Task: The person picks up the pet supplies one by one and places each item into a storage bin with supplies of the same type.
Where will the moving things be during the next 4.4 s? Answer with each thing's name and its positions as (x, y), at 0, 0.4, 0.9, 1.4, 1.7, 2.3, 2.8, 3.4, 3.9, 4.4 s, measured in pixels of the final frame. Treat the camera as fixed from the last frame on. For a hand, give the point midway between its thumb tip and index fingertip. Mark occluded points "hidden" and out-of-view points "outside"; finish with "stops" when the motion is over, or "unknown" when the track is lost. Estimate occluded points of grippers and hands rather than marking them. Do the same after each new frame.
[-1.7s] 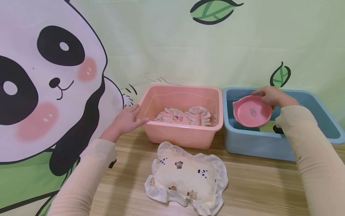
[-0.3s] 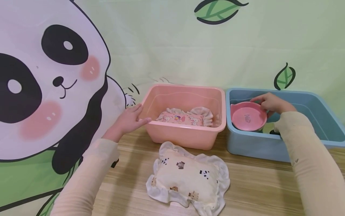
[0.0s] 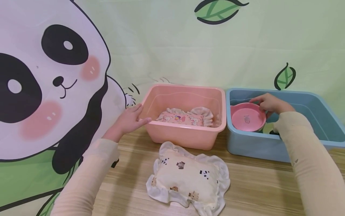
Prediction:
pink pet bowl: (248, 118) (248, 119) (248, 121) (248, 124) stops
right hand: (246, 107) (245, 108) (244, 111) (244, 113) (244, 114) (244, 115) (244, 116) stops

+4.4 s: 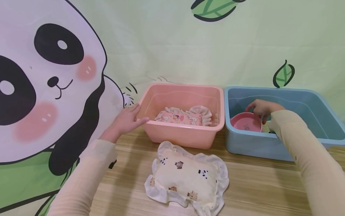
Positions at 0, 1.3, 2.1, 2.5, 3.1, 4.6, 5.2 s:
right hand: (241, 116) (239, 117) (235, 115) (235, 114) (235, 114) (235, 112) (234, 109)

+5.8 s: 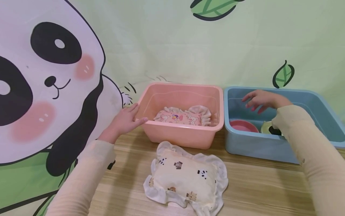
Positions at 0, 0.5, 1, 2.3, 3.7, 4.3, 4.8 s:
right hand: (236, 105) (237, 103) (236, 101) (233, 105) (229, 114) (224, 122) (223, 127)

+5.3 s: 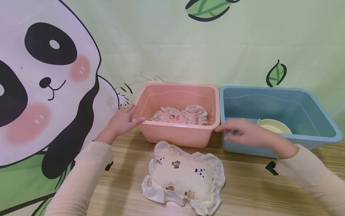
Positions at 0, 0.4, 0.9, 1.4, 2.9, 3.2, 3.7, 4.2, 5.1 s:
right hand: (214, 133) (212, 137) (208, 145) (205, 151) (200, 160) (199, 163) (197, 164) (196, 165) (195, 166)

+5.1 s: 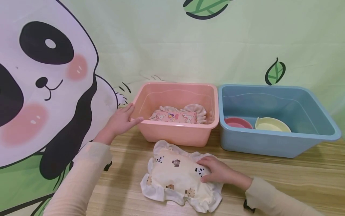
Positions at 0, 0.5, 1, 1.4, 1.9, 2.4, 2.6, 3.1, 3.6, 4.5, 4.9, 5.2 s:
right hand: (194, 165) (194, 167) (194, 168) (193, 167) (193, 166) (194, 165) (194, 164) (194, 163) (195, 162) (197, 159) stops

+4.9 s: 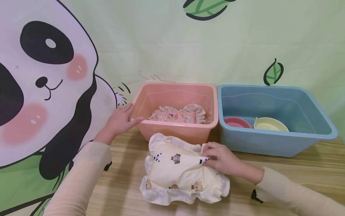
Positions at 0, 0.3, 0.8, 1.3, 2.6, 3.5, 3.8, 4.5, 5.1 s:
cream ruffled animal-print pillow: (183, 169) (183, 169) (184, 169) (185, 168) (186, 160) (187, 150) (186, 147) (188, 136) (188, 128)
right hand: (198, 159) (199, 158) (199, 156) (200, 155) (203, 147) (203, 137) (203, 135) (205, 125) (206, 119)

